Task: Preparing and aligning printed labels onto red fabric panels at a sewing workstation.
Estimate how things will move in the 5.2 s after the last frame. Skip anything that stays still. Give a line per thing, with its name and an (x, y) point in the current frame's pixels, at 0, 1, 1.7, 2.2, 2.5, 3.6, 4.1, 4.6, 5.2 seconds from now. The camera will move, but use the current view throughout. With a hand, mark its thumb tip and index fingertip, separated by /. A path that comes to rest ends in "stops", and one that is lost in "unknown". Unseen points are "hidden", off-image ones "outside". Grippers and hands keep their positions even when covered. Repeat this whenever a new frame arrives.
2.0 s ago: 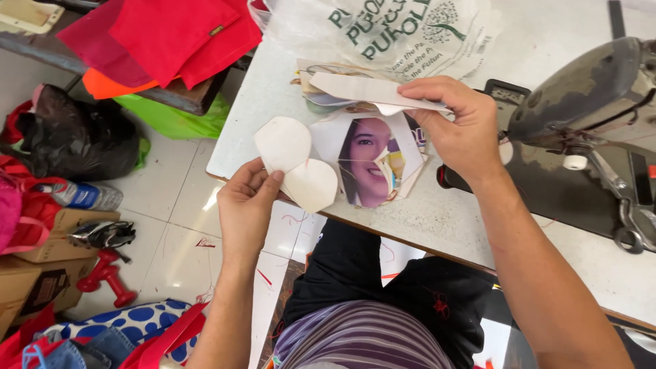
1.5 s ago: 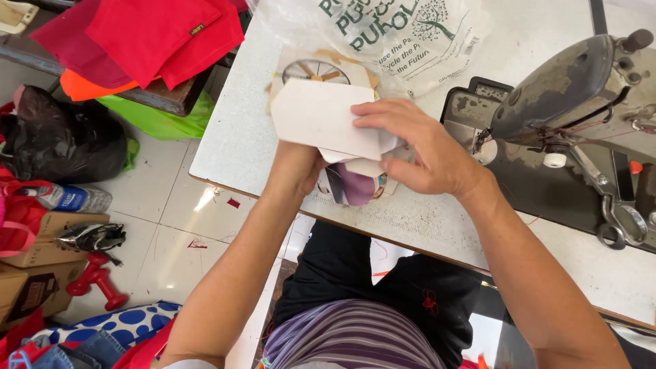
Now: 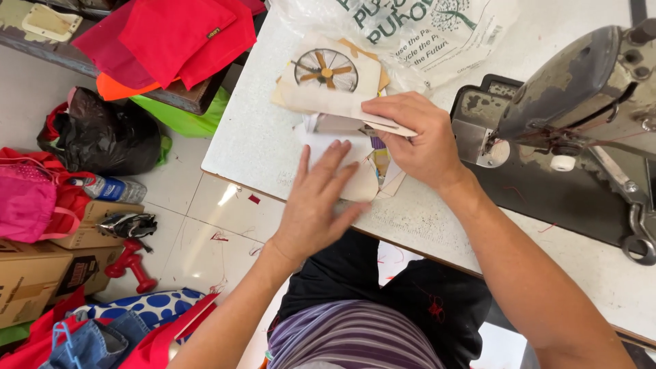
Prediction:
stack of white paper patterns: (343, 109) (354, 107) (349, 122) (336, 135) (338, 136) (344, 131) (330, 160) (331, 162) (345, 153)
curved yellow printed template: hidden (347, 175) (347, 175) (347, 175) (347, 175) (347, 184) (269, 211) (286, 218) (483, 191)
small printed paper scrap: hidden (341, 201) (341, 201) (324, 201) (297, 180) hidden hidden hidden hidden
left hand: (363, 199)/(354, 165) (362, 220)/(354, 186) (348, 224)/(344, 215) (351, 198)/(340, 185) (311, 170)/(315, 168) (344, 184)/(333, 175) (264, 218)/(237, 169) (272, 217)/(260, 172) (332, 179)/(338, 153)
right hand: (372, 116)/(362, 109) (373, 112)/(372, 103) (367, 124)/(361, 117) (363, 138)/(353, 130) (362, 137)/(353, 131) (365, 132)/(357, 124) (377, 177)/(357, 163) (408, 186)/(379, 146) (507, 213)/(519, 194)

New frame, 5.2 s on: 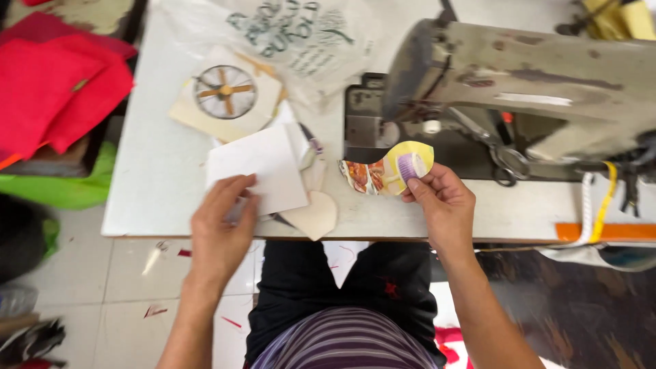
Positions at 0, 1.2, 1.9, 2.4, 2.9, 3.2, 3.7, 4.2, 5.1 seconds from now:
stack of white paper patterns: (260, 172) (314, 270) (330, 271) (345, 252) (365, 263) (293, 291) (290, 227) (218, 161) outside
fan-printed cardboard pattern: (226, 91) (272, 199) (315, 239) (329, 247) (354, 251) (274, 275) (272, 180) (200, 126) hidden
curved yellow printed template: (390, 170) (408, 171) stops
white plastic bag with green print: (282, 41) (282, 41) (282, 41) (258, 58) (249, 97) (237, 129) (83, 173) (141, 195) outside
left hand: (256, 200)/(253, 174) (267, 199)/(252, 167) (303, 232)/(276, 195) (210, 113)/(201, 118) (188, 159)/(189, 148) (192, 152)/(201, 150) (244, 247)/(259, 226) (215, 341)/(214, 307) outside
right hand: (413, 182)/(416, 164) (334, 245)/(328, 234) (338, 260)/(338, 237) (355, 264)/(358, 237) (380, 266)/(378, 233) (313, 283)/(290, 256) (288, 200)/(282, 196) (240, 160)/(204, 155) (192, 299)/(192, 296)

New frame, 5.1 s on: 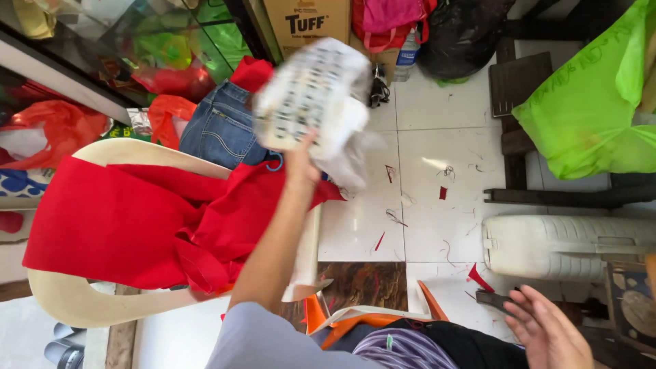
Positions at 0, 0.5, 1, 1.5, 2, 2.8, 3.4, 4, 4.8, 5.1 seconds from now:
stack of white paper patterns: (308, 105) (290, 67) (248, 78) hidden hidden hidden hidden hidden hidden hidden
white plastic bag with green print: (316, 111) (291, 71) (254, 78) hidden hidden hidden hidden hidden hidden hidden
left hand: (316, 131)/(292, 115) (304, 82)/(294, 81) (278, 91)/(260, 92) (415, 113)/(415, 101) outside outside outside outside outside outside

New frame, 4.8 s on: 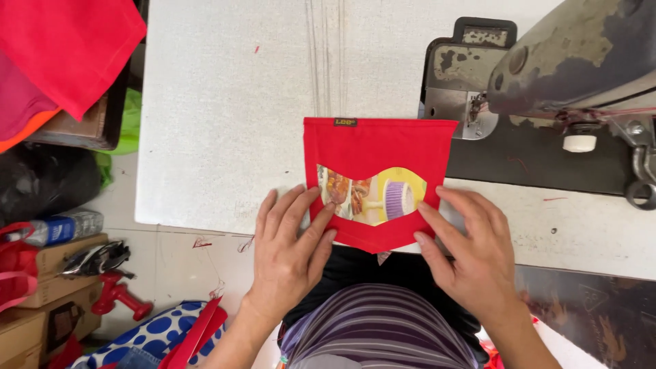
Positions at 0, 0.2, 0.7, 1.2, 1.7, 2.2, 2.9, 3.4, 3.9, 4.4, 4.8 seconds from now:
curved yellow printed template: (371, 197) (375, 194) (378, 196) (375, 204) (377, 206) (351, 193) (317, 180) (312, 175) (318, 175) (327, 175) (312, 178)
red fabric pocket with tag: (377, 179) (375, 177) (379, 180) (379, 184) (379, 184) (359, 167) (337, 155) (337, 151) (340, 150) stops
left hand: (333, 230)/(333, 206) (332, 227)/(336, 204) (333, 228)/(337, 206) (334, 228)/(337, 213) (335, 230)/(338, 214) (309, 209)/(313, 195) (298, 206)/(297, 186) (296, 204)/(294, 183) (298, 204)/(299, 181) (301, 204)/(300, 180) (297, 205)/(296, 186)
right hand: (420, 230)/(421, 205) (421, 229)/(425, 205) (422, 229)/(426, 207) (423, 228)/(428, 214) (419, 228)/(427, 217) (392, 227)/(396, 212) (366, 223)/(368, 205) (368, 221)/(368, 204) (370, 224)/(375, 201) (394, 219)/(388, 195) (388, 217)/(381, 198)

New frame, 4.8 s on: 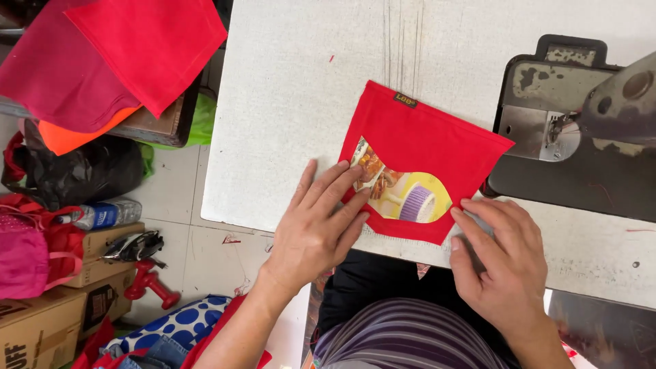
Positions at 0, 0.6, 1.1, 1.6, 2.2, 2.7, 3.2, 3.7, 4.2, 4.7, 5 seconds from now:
left hand: (368, 214)/(367, 195) (369, 215)/(370, 191) (370, 216)/(371, 192) (370, 214)/(371, 192) (369, 214)/(370, 193) (367, 213)/(367, 191) (366, 211)/(362, 191) (390, 194)/(373, 173) (387, 190)/(349, 165) unknown
right hand: (459, 233)/(453, 214) (459, 232)/(456, 210) (460, 234)/(457, 210) (459, 233)/(458, 209) (447, 236)/(445, 210) (426, 238)/(425, 211) (424, 238)/(420, 211) (420, 236)/(418, 211) (577, 233)/(586, 204) outside outside

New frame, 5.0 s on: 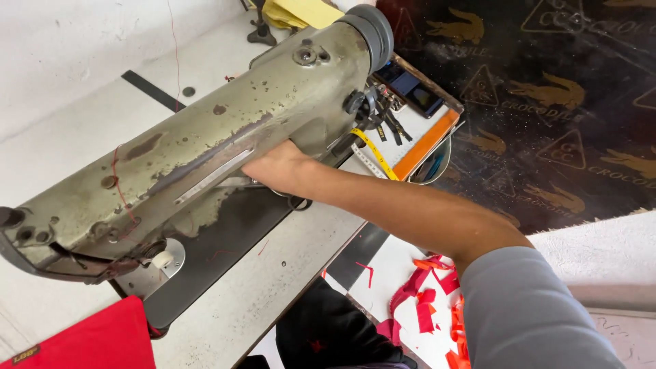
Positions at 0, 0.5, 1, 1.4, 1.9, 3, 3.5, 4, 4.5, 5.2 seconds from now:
right hand: (262, 161)/(256, 158) (261, 188)/(245, 188) outside outside outside outside outside outside outside outside

